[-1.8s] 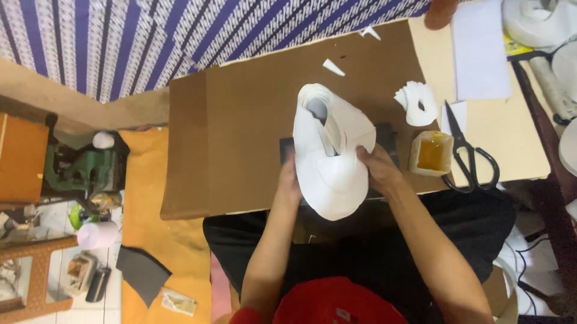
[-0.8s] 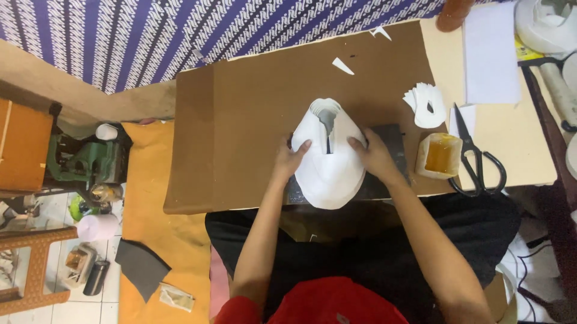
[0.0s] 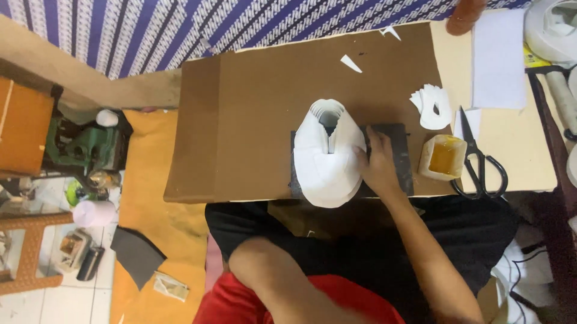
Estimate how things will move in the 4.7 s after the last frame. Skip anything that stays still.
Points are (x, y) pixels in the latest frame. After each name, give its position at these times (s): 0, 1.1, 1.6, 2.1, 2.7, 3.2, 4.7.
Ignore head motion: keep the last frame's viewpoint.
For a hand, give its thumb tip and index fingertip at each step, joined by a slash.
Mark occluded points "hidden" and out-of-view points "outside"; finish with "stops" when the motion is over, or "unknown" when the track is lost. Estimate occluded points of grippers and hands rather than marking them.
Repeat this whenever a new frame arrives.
stack of white shoe uppers: (329, 155) (336, 155) (338, 154) (331, 123) stops
white shoe upper: hidden hidden hidden (330, 137) (331, 179) (349, 214) (350, 216)
left hand: (311, 140)/(321, 126) (320, 148)/(289, 146) (323, 149)/(293, 146) (303, 120)/(316, 116) (321, 158)/(328, 139) (340, 188)/(345, 170) (339, 181)/(342, 166)
right hand: (359, 150)/(369, 128) (432, 175)/(451, 163) (422, 166)/(438, 167) (439, 183)/(444, 178) (444, 190)/(453, 183) (393, 201)/(386, 184) (395, 201)/(373, 188)

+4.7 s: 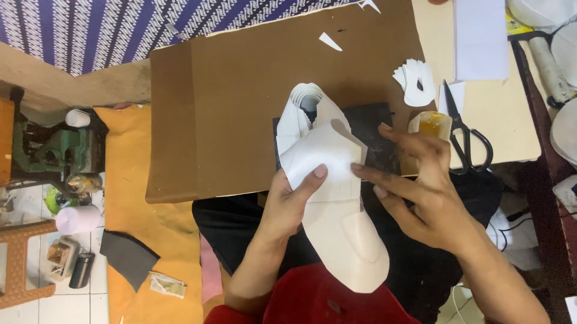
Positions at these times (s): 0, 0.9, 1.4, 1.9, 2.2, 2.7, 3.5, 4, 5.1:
white shoe upper: (335, 202) (340, 173) (333, 177) (329, 190) (320, 178) (305, 163) (307, 163) (320, 148) (316, 162)
left hand: (322, 167)/(325, 150) (339, 170)/(335, 161) (339, 165)/(337, 162) (327, 163)/(328, 155) (264, 161)/(306, 145) (287, 173)/(303, 147) (276, 154)/(302, 132) (314, 177)/(320, 166) (314, 160)/(315, 171)
right hand: (381, 184)/(357, 172) (356, 177)/(359, 156) (352, 182)/(345, 164) (354, 194)/(346, 177) (352, 174)/(372, 141) (346, 173)/(346, 151) (345, 192)/(336, 182) (343, 184)/(348, 159) (353, 181)/(337, 175)

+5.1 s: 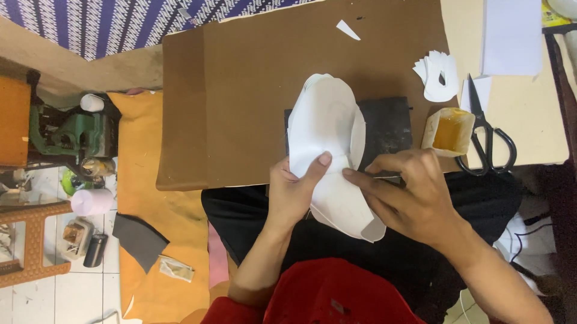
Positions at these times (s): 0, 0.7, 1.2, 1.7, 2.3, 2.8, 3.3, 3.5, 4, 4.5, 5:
stack of white shoe uppers: (355, 135) (355, 135) (355, 135) (355, 135) (355, 135) (355, 135) (355, 135) (355, 135) (325, 135) (327, 134) (320, 109)
white shoe upper: (328, 157) (321, 151) (283, 121) (216, 89) (188, 75) (184, 68) (181, 64) (186, 68) stops
left hand: (327, 156)/(327, 166) (318, 142)/(318, 152) (245, 117)/(252, 128) (188, 88)/(187, 79) (142, 72)/(141, 74) (195, 90)/(152, 83) (200, 90)/(153, 84) (207, 91)/(151, 95) (323, 134)/(285, 118) (315, 127)/(284, 119) (296, 103)/(308, 103)
right hand: (366, 179)/(350, 172) (365, 196)/(375, 216) (323, 134)/(319, 98) (236, 90)/(232, 40) (209, 69)/(214, 40) (202, 59)/(214, 38) (217, 63)/(227, 36) (260, 85)/(266, 42) (420, 147)/(447, 130) (425, 138)/(439, 142) (446, 158)/(451, 152)

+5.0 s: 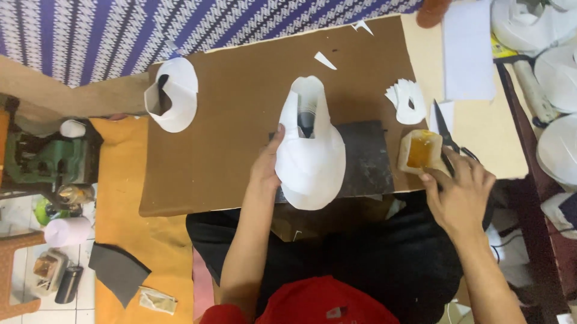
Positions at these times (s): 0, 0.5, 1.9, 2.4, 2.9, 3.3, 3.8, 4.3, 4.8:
white shoe upper: (307, 137) (308, 171) (329, 215) (331, 215) (330, 218) (341, 193) (333, 199) (324, 212) (303, 179)
left hand: (282, 126)/(293, 125) (282, 163)/(301, 114) (323, 201)/(327, 173) (321, 189)/(324, 164) (311, 175)/(317, 156) (334, 192)/(335, 180) (337, 186)/(334, 184) (313, 175)/(312, 168) (289, 190)/(309, 166)
right hand: (423, 174)/(427, 168) (427, 178)/(436, 171) (393, 184)/(373, 183) (380, 201)/(356, 188) (370, 231)/(351, 213) (355, 202)/(362, 177) (356, 202)/(342, 188) (352, 205)/(362, 181) (335, 190)/(344, 163)

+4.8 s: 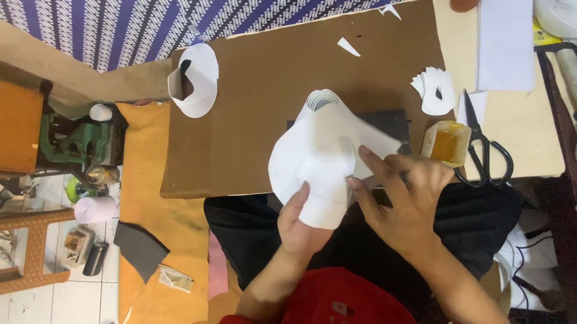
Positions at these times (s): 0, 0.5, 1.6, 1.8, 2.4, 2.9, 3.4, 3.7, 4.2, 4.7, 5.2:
white shoe upper: (320, 167) (320, 165) (338, 155) (330, 171) (333, 174) (334, 168) (336, 157) (343, 153) (363, 160) (356, 156) (347, 160)
left hand: (305, 176)/(327, 154) (297, 174)/(322, 145) (339, 195)/(342, 186) (333, 188)/(325, 199) (335, 189)/(317, 204) (329, 177)/(333, 172) (332, 180)/(340, 155) (344, 187)/(347, 160) (363, 193)/(369, 171) (356, 188)/(362, 166) (342, 173)/(350, 149)
right hand: (353, 179)/(363, 151) (356, 188)/(345, 167) (358, 197)/(367, 171) (370, 195)/(350, 184) (368, 193)/(352, 186) (428, 178)/(423, 183) (431, 160)/(445, 158) (443, 161)/(447, 158) (419, 194)/(412, 172) (399, 199)/(380, 186) (418, 205)/(381, 209)

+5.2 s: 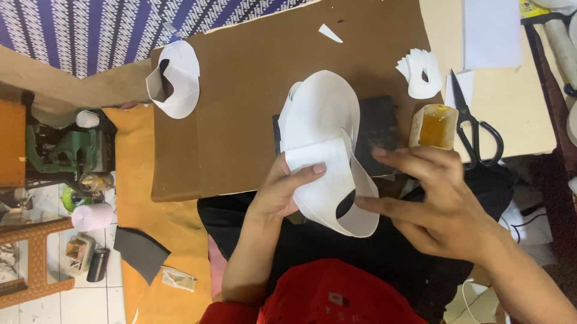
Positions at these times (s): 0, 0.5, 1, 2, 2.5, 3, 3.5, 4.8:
stack of white shoe uppers: (289, 108) (289, 108) (289, 108) (289, 108) (289, 108) (289, 108) (255, 116) (304, 135)
white shoe upper: (326, 155) (272, 110) (223, 64) (227, 68) (216, 68) (219, 62) (225, 66) (225, 66)
left hand: (323, 168)/(331, 142) (249, 127)/(252, 113) (187, 73)/(192, 66) (251, 101)/(193, 95) (243, 88)/(190, 88) (238, 85)/(186, 85) (303, 132)/(268, 120) (280, 122)/(282, 126)
right hand: (399, 196)/(361, 203) (324, 104)/(328, 76) (254, 51)/(257, 1) (232, 41)/(248, 13) (230, 42)/(244, 23) (236, 36)/(250, 8) (310, 72)/(331, 26) (434, 152)/(439, 146)

